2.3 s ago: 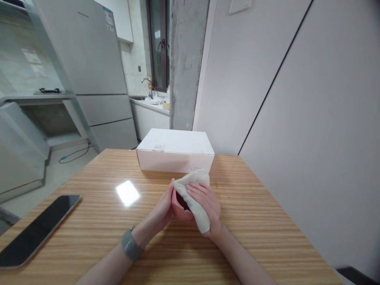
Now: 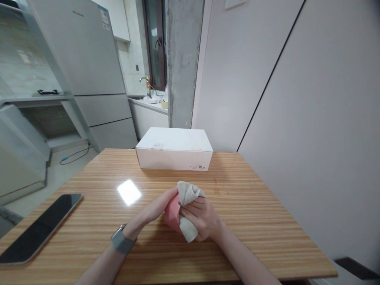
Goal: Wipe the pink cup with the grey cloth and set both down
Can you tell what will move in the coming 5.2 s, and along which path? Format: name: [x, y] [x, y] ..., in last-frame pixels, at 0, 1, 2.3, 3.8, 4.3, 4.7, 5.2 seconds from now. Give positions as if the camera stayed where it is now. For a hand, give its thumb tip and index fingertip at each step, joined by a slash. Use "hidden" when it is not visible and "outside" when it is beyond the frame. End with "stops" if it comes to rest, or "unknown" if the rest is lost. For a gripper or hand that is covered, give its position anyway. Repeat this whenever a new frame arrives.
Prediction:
pink cup: [174, 212] [174, 214] [177, 212] [175, 207] [187, 196] [177, 206] [188, 195]
grey cloth: [189, 206] [191, 208] [193, 208] [192, 210] [202, 198] [194, 209] [203, 199]
left hand: [181, 188]/[188, 190] [181, 193]/[189, 191] [184, 190]/[191, 199] [180, 183]/[190, 193] [187, 196]/[193, 189] [180, 183]/[188, 189] [186, 193]/[192, 183]
right hand: [183, 227]/[173, 213] [184, 229]/[173, 215] [188, 226]/[182, 220] [186, 226]/[179, 219] [197, 216]/[188, 206] [188, 226]/[182, 217] [197, 217]/[190, 210]

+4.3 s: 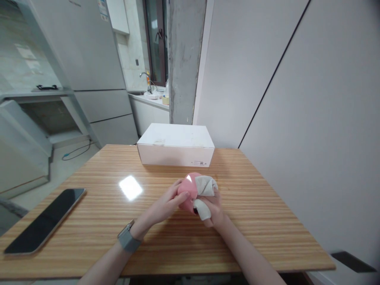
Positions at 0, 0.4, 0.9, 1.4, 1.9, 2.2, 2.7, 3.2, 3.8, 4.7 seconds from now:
pink cup: [189, 192] [179, 201] [190, 191] [179, 205] [189, 188] [182, 181] [187, 186] [187, 180] [183, 178] [187, 179]
grey cloth: [204, 193] [196, 204] [205, 195] [194, 206] [204, 187] [211, 179] [206, 178] [205, 185] [200, 186] [203, 187]
left hand: [189, 192]/[196, 185] [182, 179]/[190, 185] [189, 189]/[194, 179] [186, 183]/[191, 186] [196, 200]/[194, 182] [184, 184]/[180, 178] [175, 174]/[190, 175] [182, 178]/[182, 167] [193, 192]/[172, 163] [193, 194]/[177, 164]
right hand: [199, 211]/[190, 202] [190, 221]/[185, 212] [199, 212]/[192, 205] [188, 221]/[183, 216] [199, 199]/[193, 202] [219, 173]/[215, 171] [204, 172]/[195, 166] [207, 174]/[200, 168] [203, 174]/[191, 170] [206, 173]/[195, 169]

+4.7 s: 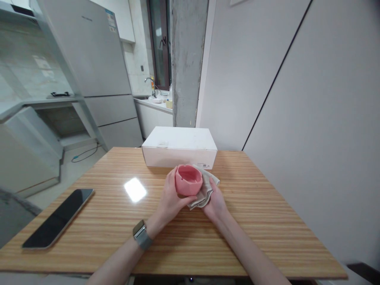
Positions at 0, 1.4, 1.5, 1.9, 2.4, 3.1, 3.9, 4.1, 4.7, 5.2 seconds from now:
pink cup: [189, 181] [190, 182] [189, 181] [190, 176] [191, 179] [214, 182] [235, 183] stops
grey cloth: [205, 189] [205, 191] [201, 196] [204, 187] [228, 206] [257, 226] [256, 229] stops
left hand: [195, 196]/[179, 166] [195, 198]/[180, 169] [195, 194]/[180, 170] [189, 183]/[183, 177] [184, 178]/[192, 179] [217, 187]/[208, 179] [248, 197]/[229, 170] [234, 200]/[226, 175] [178, 227]/[177, 233] [178, 227]/[177, 232]
right hand: [208, 175]/[198, 171] [207, 177]/[196, 172] [204, 177]/[194, 173] [201, 185]/[190, 181] [234, 215]/[226, 192] [243, 247]/[236, 218] [240, 245]/[235, 219] [242, 229]/[236, 218] [192, 222]/[192, 230] [191, 225]/[194, 235]

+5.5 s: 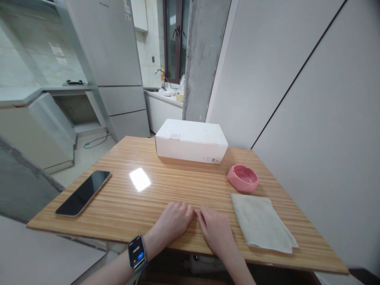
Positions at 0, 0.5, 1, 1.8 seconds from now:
pink cup: [243, 178] [247, 178] [205, 169] [158, 160]
left hand: [189, 213]/[188, 217] [261, 195]/[243, 162] [214, 176]/[203, 152] [166, 165]/[151, 149]
right hand: [200, 212]/[200, 221] [210, 213]/[210, 219] [207, 207]/[208, 218] [250, 223]/[245, 221]

